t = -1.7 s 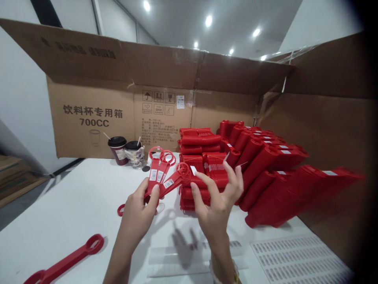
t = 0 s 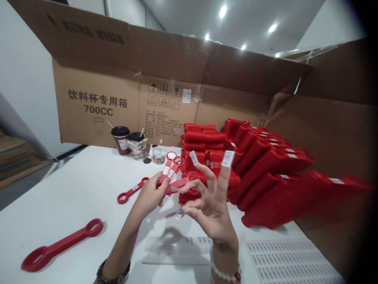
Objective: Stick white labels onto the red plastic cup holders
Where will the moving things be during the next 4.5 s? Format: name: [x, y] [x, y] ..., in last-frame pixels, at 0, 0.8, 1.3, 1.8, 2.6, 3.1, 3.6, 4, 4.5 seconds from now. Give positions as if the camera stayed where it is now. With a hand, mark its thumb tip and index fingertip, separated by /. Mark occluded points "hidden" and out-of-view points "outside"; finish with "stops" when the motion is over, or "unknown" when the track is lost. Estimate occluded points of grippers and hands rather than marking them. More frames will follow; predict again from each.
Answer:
bunch of red plastic cup holders: [169, 175] [171, 176] [170, 175] [164, 171] [163, 172] [163, 171] [162, 171] [163, 172] [167, 173]
white barcode label: [181, 187] [179, 187] [183, 181] [187, 178] [179, 184] [178, 183] [178, 183] [178, 185] [184, 186]
white barcode label: [194, 158] [187, 166] [192, 161] [193, 164] [191, 166] [189, 166] [188, 166] [198, 165] [199, 168]
white barcode label: [227, 159] [214, 148] [209, 152] [206, 158] hidden hidden hidden hidden hidden
white barcode label: hidden hidden [222, 149] [217, 156] [220, 151] [217, 150] hidden hidden hidden
left hand: [171, 180]/[170, 185] [172, 181]/[170, 188] [172, 179]/[171, 184] [167, 174]/[167, 176] [166, 173]/[165, 178] [165, 173]/[165, 178] [164, 174]/[165, 178] [167, 176]/[166, 181] [170, 178]/[170, 183]
right hand: [188, 202]/[223, 162] [183, 185]/[213, 153] [189, 177]/[221, 151] [193, 174]/[219, 155] [183, 181]/[217, 155] [183, 181]/[213, 155] [182, 181]/[211, 155] [182, 181]/[211, 157] [190, 179]/[213, 157]

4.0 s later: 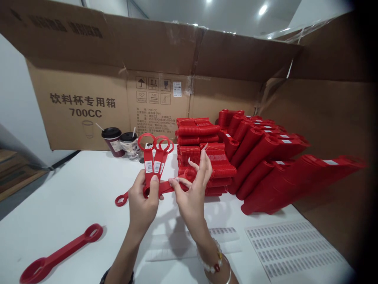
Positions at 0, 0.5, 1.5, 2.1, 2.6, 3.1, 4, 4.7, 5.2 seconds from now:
white barcode label: [171, 183] [177, 184] [175, 190] [173, 185] stops
white barcode label: [190, 161] [191, 163] [181, 156] [180, 167] [179, 166] [177, 168] [177, 168] hidden hidden
white barcode label: hidden hidden [192, 145] [193, 153] [192, 152] hidden hidden hidden hidden
white barcode label: hidden hidden hidden [196, 144] [195, 145] [191, 147] [188, 149] [187, 151] [199, 150]
right hand: [175, 178]/[203, 151] [184, 176]/[204, 151] [180, 192]/[195, 148] [176, 182]/[197, 148] [177, 181]/[196, 148] [177, 182]/[192, 151] [175, 182]/[190, 154] [170, 178]/[187, 154] [179, 170]/[200, 148]

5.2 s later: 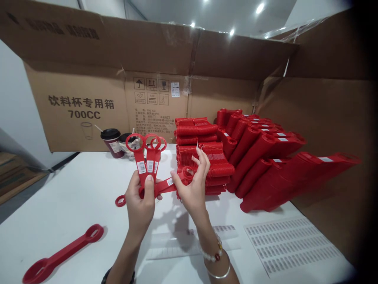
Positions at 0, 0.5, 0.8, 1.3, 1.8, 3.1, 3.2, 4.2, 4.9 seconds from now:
bunch of red plastic cup holders: [149, 171] [176, 181] [160, 171] [153, 169] [153, 169] [154, 170] [154, 170] [160, 169] [158, 168]
white barcode label: [170, 181] [185, 184] [167, 167] [160, 165] [161, 165] [162, 166] [163, 166] [165, 166] [161, 165]
white barcode label: hidden [202, 154] [193, 165] [173, 179] [173, 179] hidden hidden [170, 170] [167, 168]
white barcode label: hidden hidden [210, 155] [186, 161] [185, 161] hidden hidden [199, 155] [171, 178]
white barcode label: [197, 150] [210, 149] [219, 149] [194, 151] [194, 151] [186, 153] [185, 153] [217, 149] [190, 157]
left hand: [151, 174]/[154, 176] [175, 185]/[176, 190] [161, 172]/[165, 178] [155, 172]/[159, 175] [155, 172]/[158, 175] [157, 173]/[161, 175] [157, 174]/[161, 175] [159, 173]/[162, 175] [156, 171]/[159, 173]
right hand: [177, 170]/[198, 147] [203, 163]/[213, 147] [200, 170]/[221, 152] [176, 176]/[194, 155] [175, 176]/[194, 155] [176, 177]/[186, 156] [175, 176]/[184, 156] [201, 169]/[217, 155] [176, 175]/[191, 161]

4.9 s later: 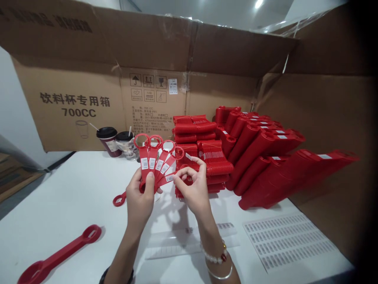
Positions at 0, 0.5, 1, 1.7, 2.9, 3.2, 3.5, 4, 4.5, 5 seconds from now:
bunch of red plastic cup holders: [156, 168] [155, 168] [156, 169] [151, 168] [157, 167] [159, 167] [159, 167] [156, 167] [158, 174] [158, 224]
white barcode label: [188, 156] [190, 156] [200, 154] [219, 150] [178, 169] [170, 175] [170, 176] [169, 178] [180, 183] [177, 205]
left hand: [153, 171]/[156, 173] [153, 171]/[156, 173] [153, 173]/[156, 174] [149, 172]/[151, 172] [156, 170]/[159, 173] [158, 172]/[161, 173] [158, 172]/[161, 173] [156, 172]/[159, 174] [159, 181]/[161, 179] [157, 231]/[159, 228]
right hand: [174, 175]/[189, 160] [175, 175]/[190, 160] [172, 175]/[185, 160] [192, 170]/[216, 154] [180, 172]/[183, 170] [173, 174]/[175, 177] [173, 174]/[175, 177] [174, 173]/[177, 179] [193, 174]/[202, 157] [192, 230]/[191, 225]

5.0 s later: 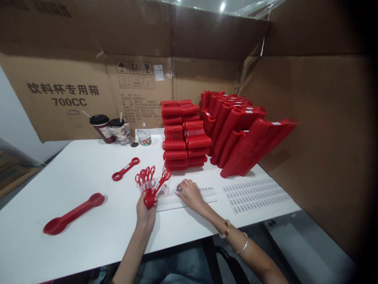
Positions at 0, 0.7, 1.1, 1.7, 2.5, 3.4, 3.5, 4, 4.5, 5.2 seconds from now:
bunch of red plastic cup holders: [149, 188] [149, 188] [150, 152] [138, 133] [136, 134] [135, 133] [135, 134] [123, 134] [145, 135] [168, 144]
white barcode label: [161, 167] [161, 188] hidden hidden hidden hidden hidden hidden hidden hidden
white barcode label: hidden [180, 163] [183, 119] [182, 118] [153, 143] [153, 142] [153, 143] [148, 140] [160, 142] hidden
left hand: [149, 192]/[150, 190] [147, 190]/[150, 190] [148, 158]/[150, 154] [136, 135]/[136, 136] [137, 136]/[137, 137] [136, 136]/[136, 137] [136, 136]/[136, 137] [125, 137]/[124, 139] [145, 138]/[147, 137] [165, 148]/[169, 153]
right hand: [179, 193]/[178, 189] [180, 176]/[184, 167] [177, 134]/[187, 124] [174, 132]/[184, 124] [156, 140]/[157, 144] [156, 139]/[158, 144] [156, 139]/[158, 144] [152, 140]/[153, 136] [168, 130]/[175, 121] [177, 129]/[189, 117]

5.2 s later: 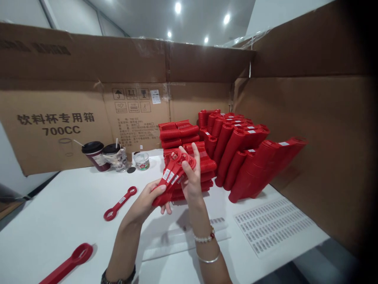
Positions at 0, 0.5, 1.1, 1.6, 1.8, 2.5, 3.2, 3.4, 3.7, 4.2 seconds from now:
bunch of red plastic cup holders: [172, 178] [171, 180] [167, 189] [161, 201] [149, 208] [117, 202] [118, 203] [118, 204] [115, 206] [104, 217]
left hand: [169, 185]/[174, 188] [168, 188]/[174, 197] [178, 199]/[173, 202] [178, 213]/[173, 214] [168, 205]/[167, 205] [127, 199]/[123, 198] [128, 200]/[124, 199] [127, 201]/[123, 200] [125, 202]/[120, 199] outside
right hand: [182, 161]/[193, 144] [166, 168]/[179, 148] [161, 171]/[167, 158] [155, 180]/[160, 165] [147, 182]/[154, 172] [145, 188]/[145, 176] [139, 195]/[139, 187] [140, 195]/[140, 188] [137, 200]/[136, 192] [105, 248]/[102, 240]

